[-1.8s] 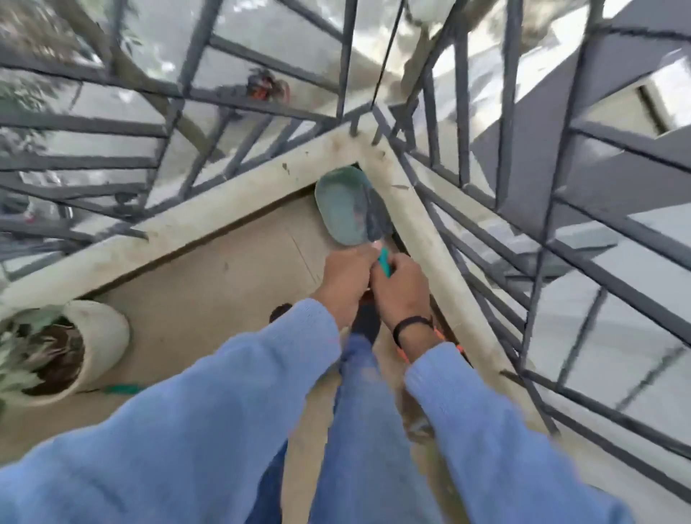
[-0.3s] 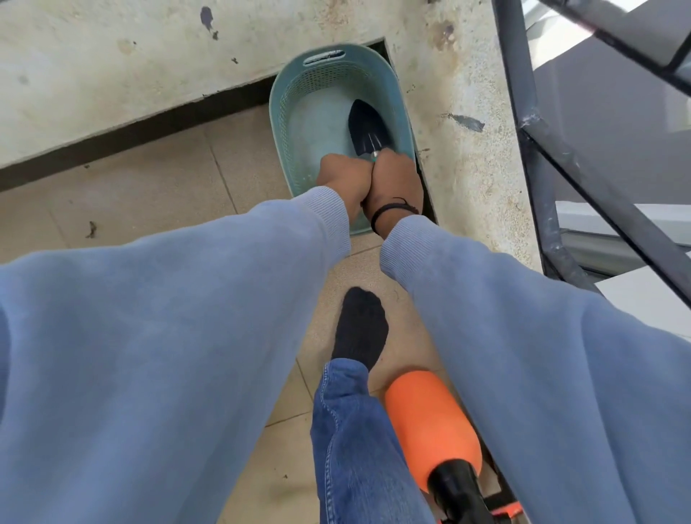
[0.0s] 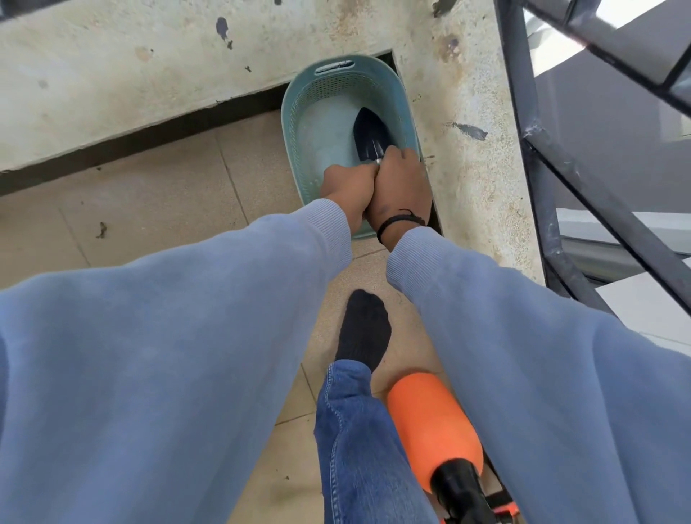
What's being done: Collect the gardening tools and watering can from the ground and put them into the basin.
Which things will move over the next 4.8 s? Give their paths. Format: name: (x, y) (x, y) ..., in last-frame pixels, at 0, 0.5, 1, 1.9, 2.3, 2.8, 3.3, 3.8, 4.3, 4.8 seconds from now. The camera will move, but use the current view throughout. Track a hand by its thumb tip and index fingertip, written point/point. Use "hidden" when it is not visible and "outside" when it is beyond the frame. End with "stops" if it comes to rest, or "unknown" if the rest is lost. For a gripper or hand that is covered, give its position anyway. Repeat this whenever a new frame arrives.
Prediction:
left hand: (377, 171)/(372, 177) (327, 130)/(337, 160) unknown
right hand: (388, 168)/(390, 157) (327, 126)/(335, 146) unknown

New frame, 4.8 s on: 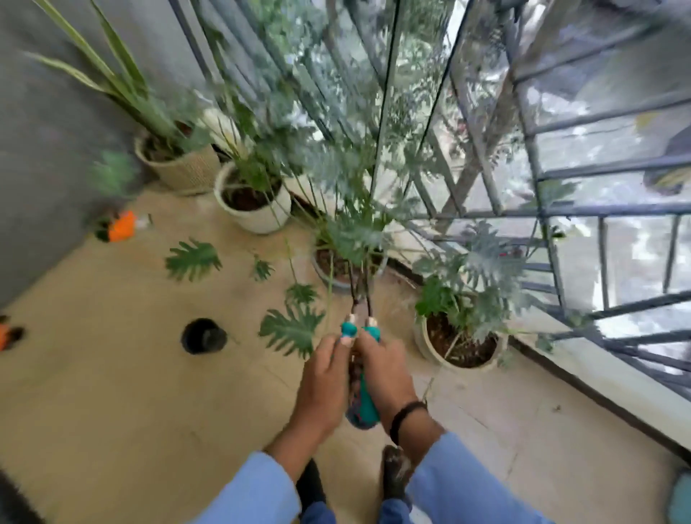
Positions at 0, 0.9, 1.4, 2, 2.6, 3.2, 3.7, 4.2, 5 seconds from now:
three-pronged hand cultivator with teal handle: (350, 326) hidden hidden hidden outside outside outside outside outside
thin weeder with teal handle: (371, 327) outside hidden hidden outside outside outside outside outside

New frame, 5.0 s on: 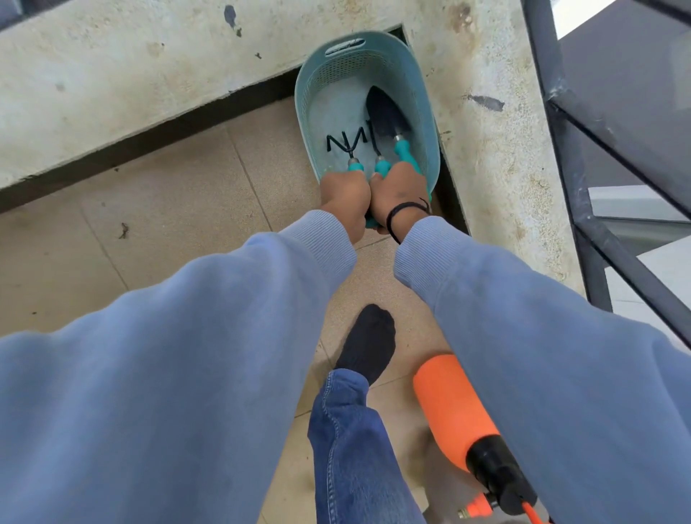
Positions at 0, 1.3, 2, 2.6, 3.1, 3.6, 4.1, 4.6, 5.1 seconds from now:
three-pronged hand cultivator with teal handle: (355, 165) (363, 170) (364, 166) (375, 188) (375, 188) (375, 188) hidden hidden hidden
thin weeder with teal handle: (381, 165) (376, 166) (379, 155) (386, 166) (393, 180) (393, 180) hidden hidden hidden
left hand: (358, 177)/(352, 178) (358, 190)/(368, 172) (357, 193)/(363, 185) (360, 162)/(368, 151) unknown
right hand: (378, 170)/(378, 181) (390, 173)/(385, 178) (391, 165)/(388, 169) (382, 145)/(375, 144) unknown

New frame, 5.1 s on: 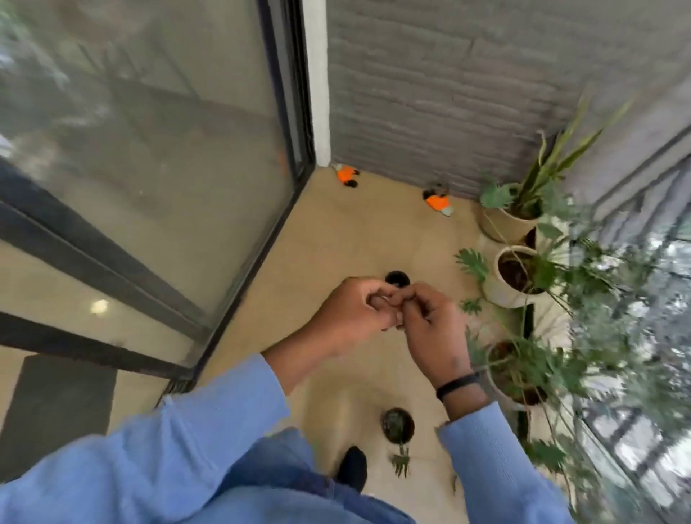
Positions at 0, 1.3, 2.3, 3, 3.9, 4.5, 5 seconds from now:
orange gardening glove with black fingertips: (345, 174) (345, 174) (377, 154) (381, 171) (389, 172) stops
left hand: (394, 320)/(406, 307) (345, 177)/(337, 183) (370, 151)/(379, 150) (375, 165)/(383, 169) (381, 166)/(388, 166) stops
right hand: (409, 308)/(391, 306) (363, 172)/(362, 176) (382, 147)/(383, 145) (382, 168)/(388, 167) (408, 179)/(412, 180) (420, 197)/(427, 194) (425, 197)/(427, 198)

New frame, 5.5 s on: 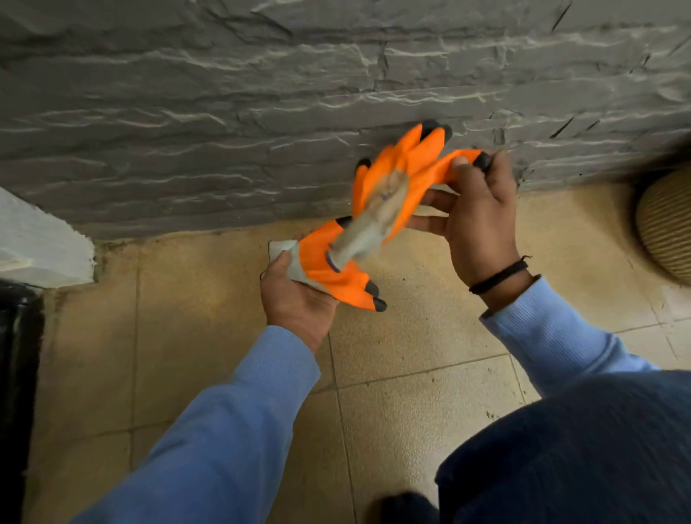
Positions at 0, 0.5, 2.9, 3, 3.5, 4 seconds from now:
orange gardening glove with black fingertips: (329, 267) (336, 264) (316, 55) (290, 3) outside outside
orange gardening glove with black fingertips: (394, 189) (342, 230) outside hidden hidden hidden
left hand: (291, 250)/(315, 237) (307, 200)/(325, 199) outside outside unknown
right hand: (457, 162)/(459, 168) (379, 250)/(388, 256) outside unknown

